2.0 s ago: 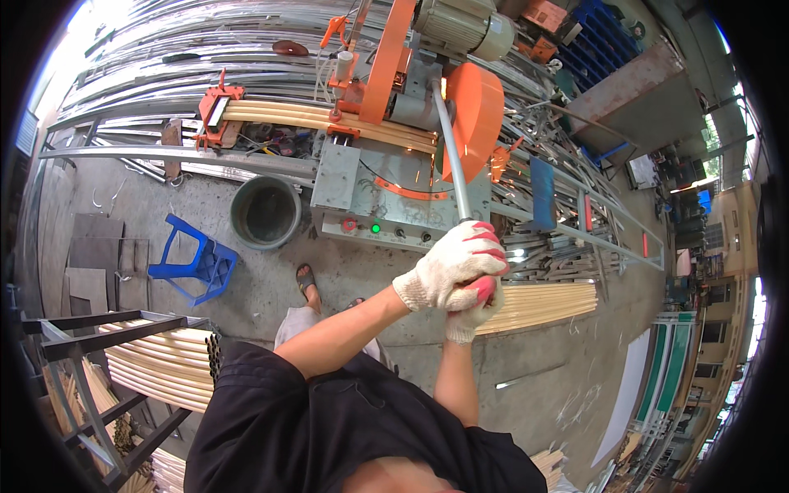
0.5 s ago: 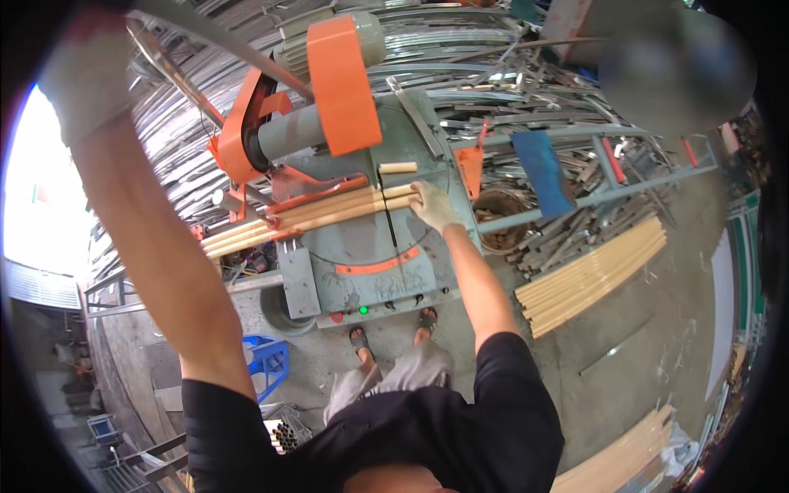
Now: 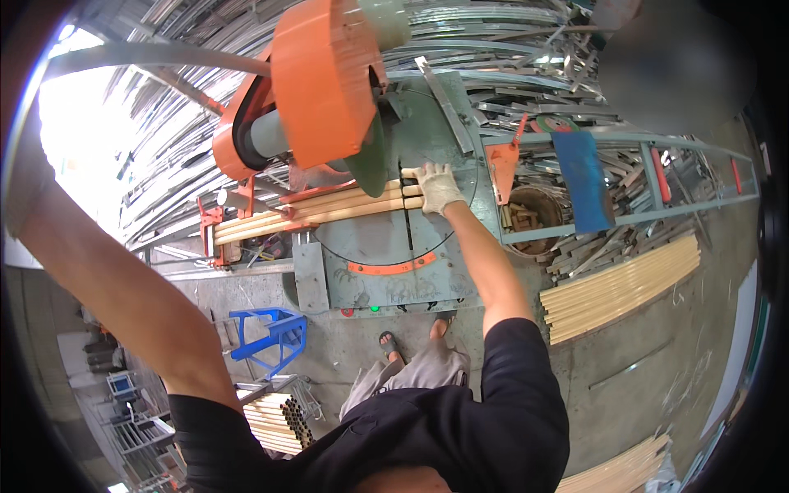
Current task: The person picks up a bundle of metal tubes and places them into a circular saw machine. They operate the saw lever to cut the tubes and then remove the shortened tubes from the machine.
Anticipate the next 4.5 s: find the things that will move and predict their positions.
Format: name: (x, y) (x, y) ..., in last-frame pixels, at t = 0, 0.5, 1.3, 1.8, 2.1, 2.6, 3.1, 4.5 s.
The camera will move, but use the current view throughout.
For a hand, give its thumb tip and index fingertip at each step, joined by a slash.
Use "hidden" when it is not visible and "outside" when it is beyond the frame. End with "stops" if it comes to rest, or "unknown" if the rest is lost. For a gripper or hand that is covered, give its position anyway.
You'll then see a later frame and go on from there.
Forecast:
bundle of beige metal tubes: (308, 212) (308, 212) (309, 218) (279, 247) (259, 342) (264, 362) (322, 448) (288, 433)
short beige tube offcuts: (417, 190) (529, 196) hidden hidden hidden hidden hidden hidden
right hand: (424, 207)/(417, 173) (532, 214)/(538, 181) (411, 314)/(421, 319) (410, 352)/(426, 353) (418, 366)/(430, 365) (454, 383)/(465, 378) (438, 376)/(444, 375) (330, 405)/(341, 400)

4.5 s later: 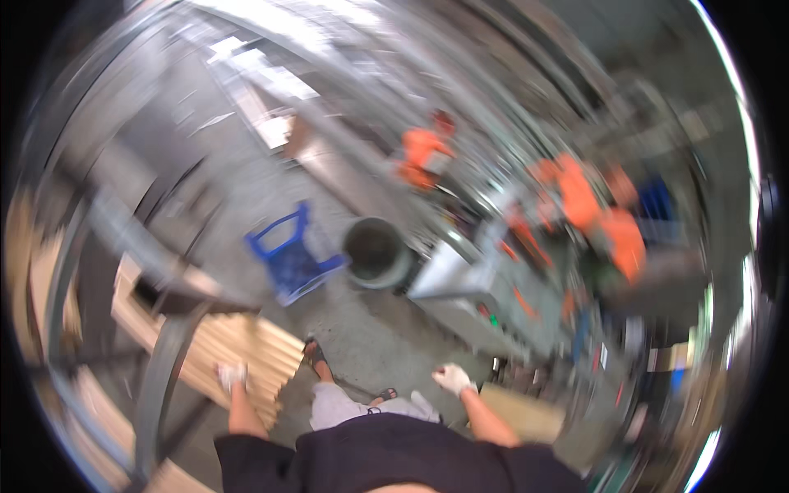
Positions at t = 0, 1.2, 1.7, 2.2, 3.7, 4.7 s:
long bundle of beige metal tubes: hidden hidden hidden hidden (545, 433) (613, 418)
left hand: (241, 364)/(221, 366) (421, 388)/(415, 385) (502, 395)/(498, 396) (462, 420)/(456, 422) (544, 433)/(543, 429) (633, 402)/(634, 379)
right hand: (433, 375)/(436, 376) (411, 480)/(404, 482) (483, 469)/(474, 471) (464, 432)/(460, 429) (524, 448)/(522, 442) (585, 423)/(593, 416)

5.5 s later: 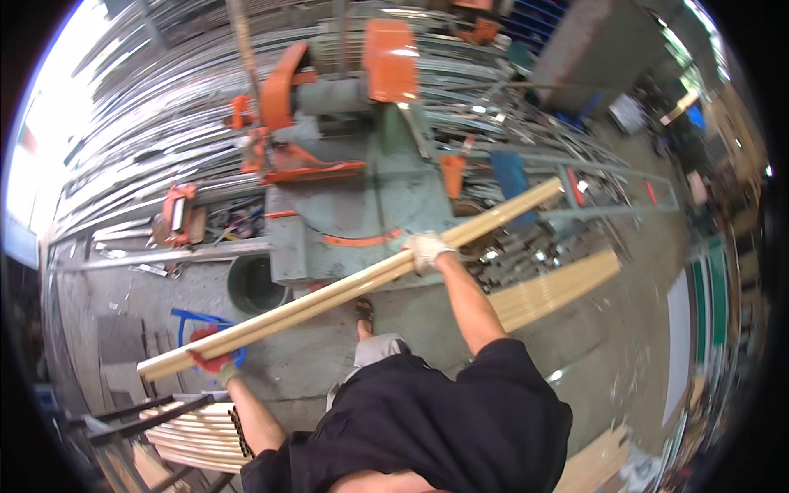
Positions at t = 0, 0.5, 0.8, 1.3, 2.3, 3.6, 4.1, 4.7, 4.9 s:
orange saw head with lever: (370, 76) (370, 76) (370, 76) (370, 76) (370, 76) (369, 85) (325, 135) (347, 160) (346, 160)
long bundle of beige metal tubes: (364, 281) (337, 211) (335, 192) (333, 191) (341, 192) (357, 183) stops
left hand: (188, 351)/(193, 331) (227, 215)/(234, 216) (245, 194)/(252, 195) (242, 197)/(247, 198) (237, 200)/(241, 201) (215, 259)/(221, 268) (246, 375)/(245, 375) (404, 354)/(412, 326) (397, 351)/(403, 332)
right hand: (421, 264)/(409, 254) (398, 227)/(415, 208) (371, 222)/(384, 212) (369, 299)/(380, 289) (380, 297)/(392, 300) unknown

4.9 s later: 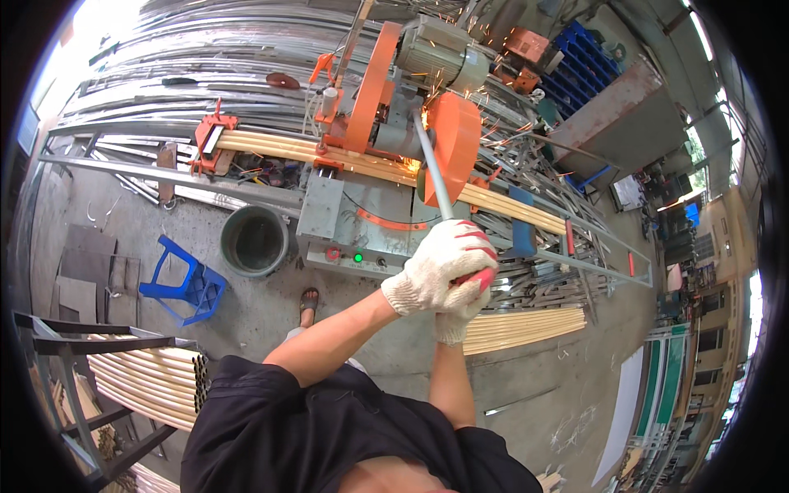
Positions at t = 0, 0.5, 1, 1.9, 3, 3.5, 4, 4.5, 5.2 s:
orange saw head with lever: (434, 142) (433, 141) (457, 151) (436, 151) (430, 149) (447, 102) (445, 87) stops
bundle of beige metal tubes: hidden hidden hidden hidden hidden (318, 145) (316, 159) (326, 159) (262, 198)
left hand: (482, 285)/(491, 270) (477, 287)/(488, 272) (481, 302)/(496, 286) (460, 302)/(473, 290) (439, 324)/(455, 306) (291, 198)/(291, 177) (281, 159)/(295, 140) (282, 164)/(294, 142) (202, 227)/(205, 204)
right hand: (463, 279)/(467, 259) (459, 285)/(466, 263) (451, 288)/(460, 274) (431, 294)/(443, 278) (431, 312)/(437, 298) (603, 47)/(569, 35) unknown

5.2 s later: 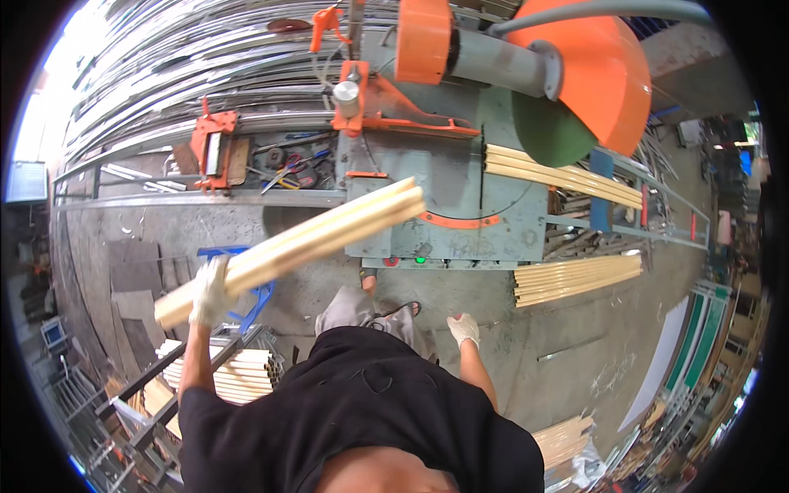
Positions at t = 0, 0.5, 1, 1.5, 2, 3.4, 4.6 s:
long bundle of beige metal tubes: (567, 177) (567, 177) (567, 177) (567, 177) (567, 177) (567, 177) (520, 194)
bundle of beige metal tubes: (293, 249) (257, 298) (304, 381) (319, 451) (243, 419) hidden hidden
left hand: (237, 286)/(229, 261) (265, 311)/(257, 303) (320, 386)/(304, 381) (361, 455)/(351, 459) (245, 405)/(248, 413) (334, 357)/(332, 345) (448, 202)/(451, 181)
right hand: (451, 319)/(458, 320) (448, 309)/(454, 310) (453, 331)/(457, 332) (416, 308)/(419, 308) (344, 337)/(350, 336) (444, 371)/(448, 370) (474, 347)/(471, 349)

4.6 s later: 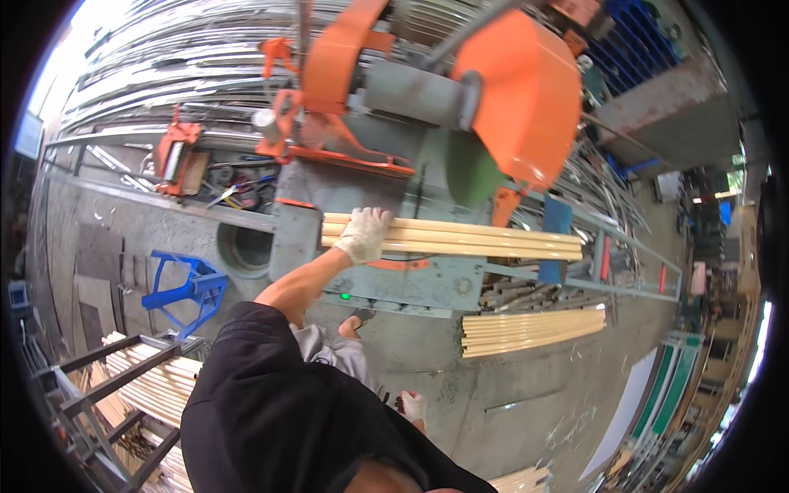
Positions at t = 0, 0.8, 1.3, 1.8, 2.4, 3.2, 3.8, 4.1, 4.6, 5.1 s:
orange saw head with lever: (481, 101) (481, 101) (481, 101) (481, 101) (481, 101) (479, 98) (412, 240) (433, 251) (418, 255) (406, 245)
long bundle of beige metal tubes: (454, 238) (273, 168) (273, 170) (279, 169) (291, 172) (314, 169) stops
left hand: (375, 239)/(381, 219) (222, 177)/(227, 153) (237, 186)/(247, 145) (239, 182)/(247, 153) (236, 180)/(243, 154) (240, 185)/(237, 157) (274, 342)/(274, 316) outside (413, 492)/(428, 491) (410, 492)/outside
right hand: (402, 392)/(399, 393) (368, 381)/(371, 384) (365, 348)/(369, 351) (383, 316)/(386, 319) (391, 318)/(394, 310) unknown

